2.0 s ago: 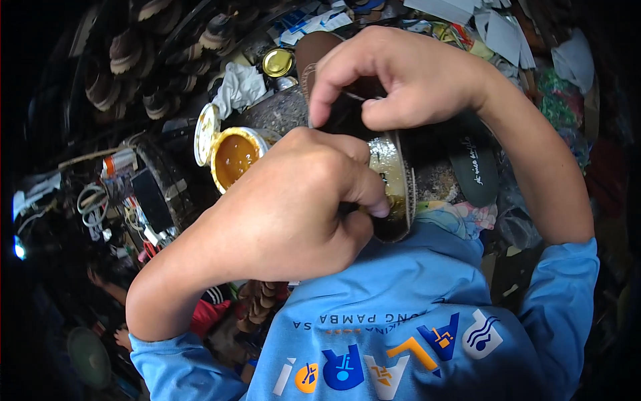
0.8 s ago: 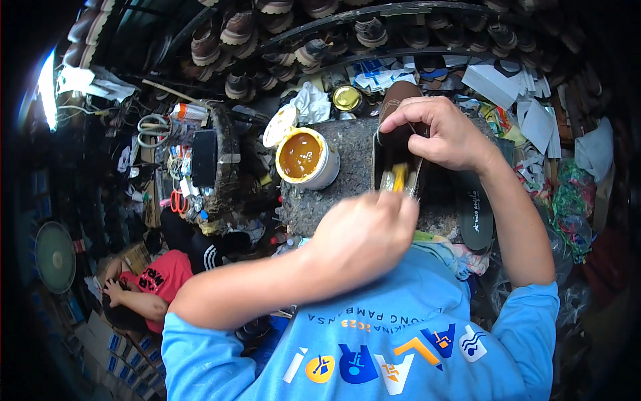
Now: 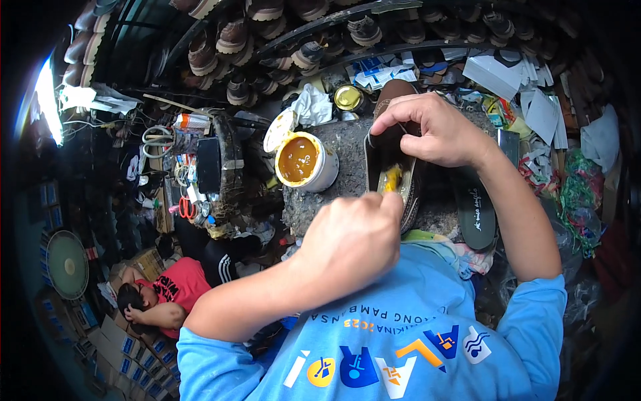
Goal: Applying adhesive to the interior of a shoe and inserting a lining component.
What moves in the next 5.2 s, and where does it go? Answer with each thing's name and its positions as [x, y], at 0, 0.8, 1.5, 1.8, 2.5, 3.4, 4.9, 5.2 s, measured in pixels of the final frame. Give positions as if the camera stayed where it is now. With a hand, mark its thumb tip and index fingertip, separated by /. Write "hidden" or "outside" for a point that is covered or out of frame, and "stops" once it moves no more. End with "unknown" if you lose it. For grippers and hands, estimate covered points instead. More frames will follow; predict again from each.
brown leather shoe: [394, 156] [392, 151] [397, 155] [416, 140] [416, 144] [389, 163] [405, 152] [405, 152]
yellow-handled glue brush: [391, 183] [395, 171] [398, 161] hidden hidden [399, 185] [288, 151] [272, 166]
dark green insole: [475, 200] [475, 200] [475, 200] [475, 200] [475, 200] [475, 200] [466, 158] [466, 176]
left hand: [387, 208]/[377, 206] [379, 184]/[387, 169] [389, 190]/[390, 181] [395, 190]/[390, 186] [387, 210]/[382, 204] [395, 214]/[384, 211] [266, 167]/[270, 164] [257, 157]/[250, 144]
right hand: [407, 141]/[380, 128] [407, 141]/[379, 129] [413, 139]/[384, 128] [431, 137]/[398, 128] [426, 140]/[392, 130] [405, 141]/[374, 134] [463, 202]/[477, 171] [454, 228]/[485, 198]

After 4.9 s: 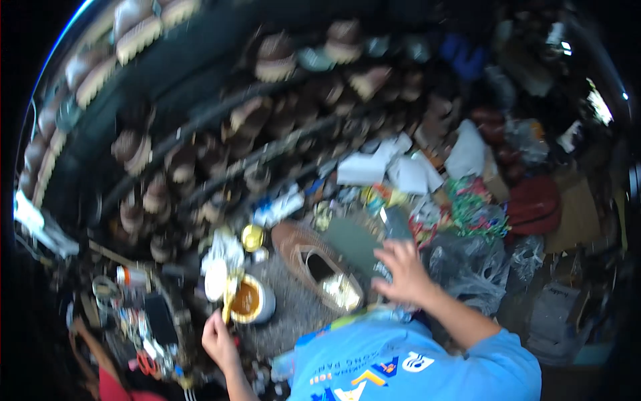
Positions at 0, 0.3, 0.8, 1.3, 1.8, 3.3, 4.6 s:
brown leather shoe: [317, 267] [317, 267] [317, 267] [337, 276] hidden [316, 288] [306, 255]
dark green insole: [363, 254] [369, 264] [310, 230] [292, 266] [273, 242] [308, 251] [318, 314]
left hand: [217, 316]/[217, 313] [217, 308]/[210, 299] [275, 267]/[281, 234] [288, 291]/[293, 277] [327, 303]/[317, 296] [295, 228]/[306, 194] [296, 296]/[315, 288]
right hand: [376, 281]/[375, 256] [381, 301]/[391, 269] [366, 308]/[393, 254] [351, 308]/[357, 291] [353, 314]/[363, 288] [356, 315]/[354, 312] [320, 326]/[305, 307]

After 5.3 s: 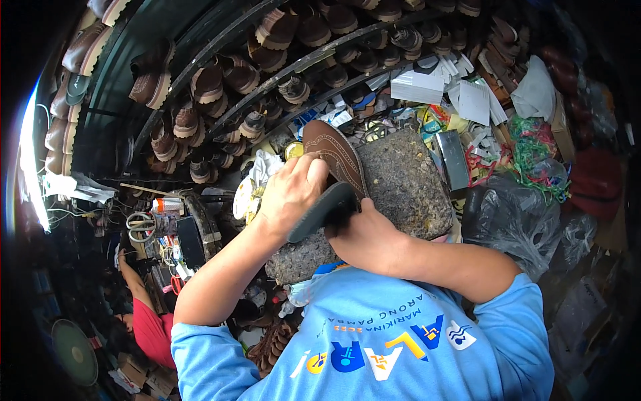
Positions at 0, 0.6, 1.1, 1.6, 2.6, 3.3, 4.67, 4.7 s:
dark green insole: [324, 211] [312, 193] [324, 185] [340, 202] [340, 184] [347, 208] [333, 188] [331, 188]
left hand: [328, 191]/[321, 170] [319, 178]/[324, 157] [293, 181]/[321, 161] [312, 246]/[312, 236] [323, 193]/[321, 166] [327, 222]/[333, 203] [370, 222]/[342, 223] [374, 217]/[344, 221]

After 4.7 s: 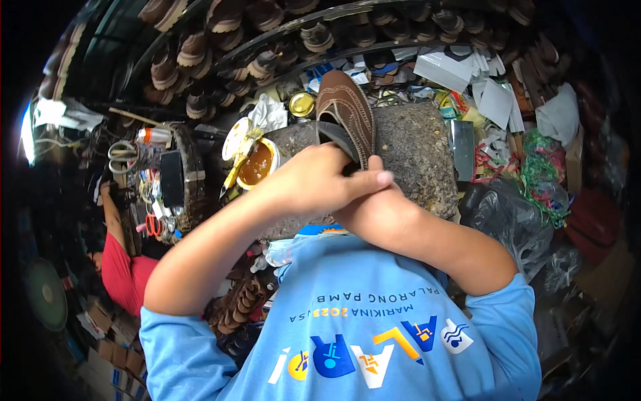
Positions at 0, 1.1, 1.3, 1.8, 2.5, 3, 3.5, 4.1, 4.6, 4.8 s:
left hand: [382, 182]/[345, 180] [317, 161]/[322, 157] [338, 161]/[338, 156] [336, 159]/[331, 158] [329, 162]/[322, 164] [344, 159]/[337, 158] [337, 165]/[331, 163] [338, 172]/[334, 169] [336, 175]/[333, 171] [328, 175]/[326, 171]
right hand: [345, 207]/[335, 193] [334, 185]/[333, 182] [335, 181]/[333, 175] [337, 193]/[334, 192] [338, 189]/[336, 188] [331, 195]/[330, 194] [333, 192]/[333, 192] [334, 195]/[335, 201] [336, 192]/[332, 186] [341, 195]/[338, 188]

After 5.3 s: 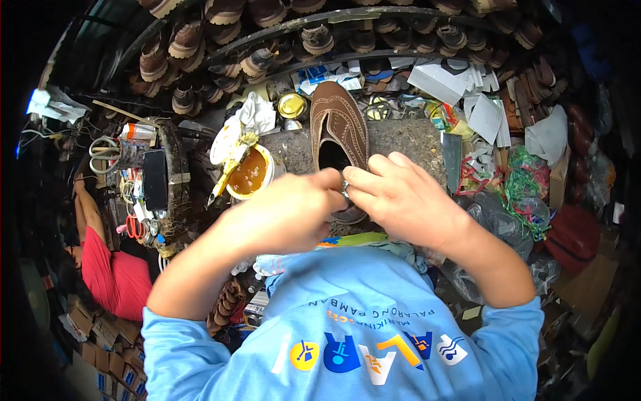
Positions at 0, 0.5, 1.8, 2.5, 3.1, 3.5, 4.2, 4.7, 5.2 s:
brown leather shoe: [339, 148] [346, 146] [345, 148] [343, 151] [347, 147] [343, 147] [346, 142] [344, 139] [342, 135]
dark green insole: [335, 165] [356, 176] [354, 175] [361, 170] [346, 180] [341, 181] hidden hidden hidden
left hand: [321, 224]/[337, 206] [345, 225]/[341, 221] [303, 200]/[313, 190] [339, 222]/[345, 203] [320, 188]/[316, 186] [308, 191]/[304, 188] [322, 185]/[315, 179] [320, 175]/[322, 170] [334, 170]/[337, 163]
right hand: [366, 205]/[367, 200] [376, 209]/[381, 205] [367, 228]/[367, 220] [381, 226]/[381, 220] [352, 218]/[355, 217] [345, 219]/[347, 217] [352, 213]/[353, 212] [352, 200]/[340, 191] [364, 204]/[355, 197]

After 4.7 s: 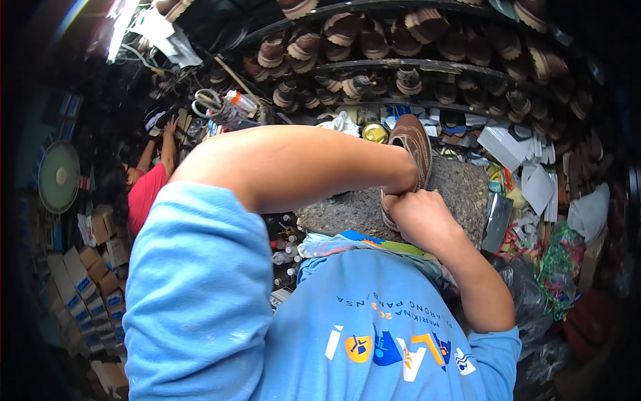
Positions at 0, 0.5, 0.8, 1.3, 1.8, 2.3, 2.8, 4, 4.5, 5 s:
brown leather shoe: [411, 165] [410, 162] [409, 166] [408, 162] [406, 163] [408, 173] [411, 171] [411, 181] stops
yellow-handled glue brush: [314, 157] [314, 157] [314, 157] [314, 157] [314, 157] [314, 157] [314, 157] [314, 157] [282, 123] [289, 148]
dark green insole: hidden hidden hidden hidden [399, 174] [409, 195] [411, 193] [412, 201] stops
left hand: [383, 192]/[385, 190] [396, 193]/[399, 189] [392, 199]/[397, 195] [379, 200]/[381, 199] [376, 215]/[392, 202] [381, 234]/[383, 234] [388, 238]/[402, 225] [297, 185]/[296, 153] [269, 122]/[270, 124] [271, 141]/[275, 149]
right hand: [404, 214]/[396, 204] [412, 220]/[407, 212] [407, 219]/[405, 216] [399, 220]/[398, 212] [411, 216]/[415, 216] [423, 227]/[428, 225] [437, 181]/[427, 156] [430, 172]/[420, 164] stops

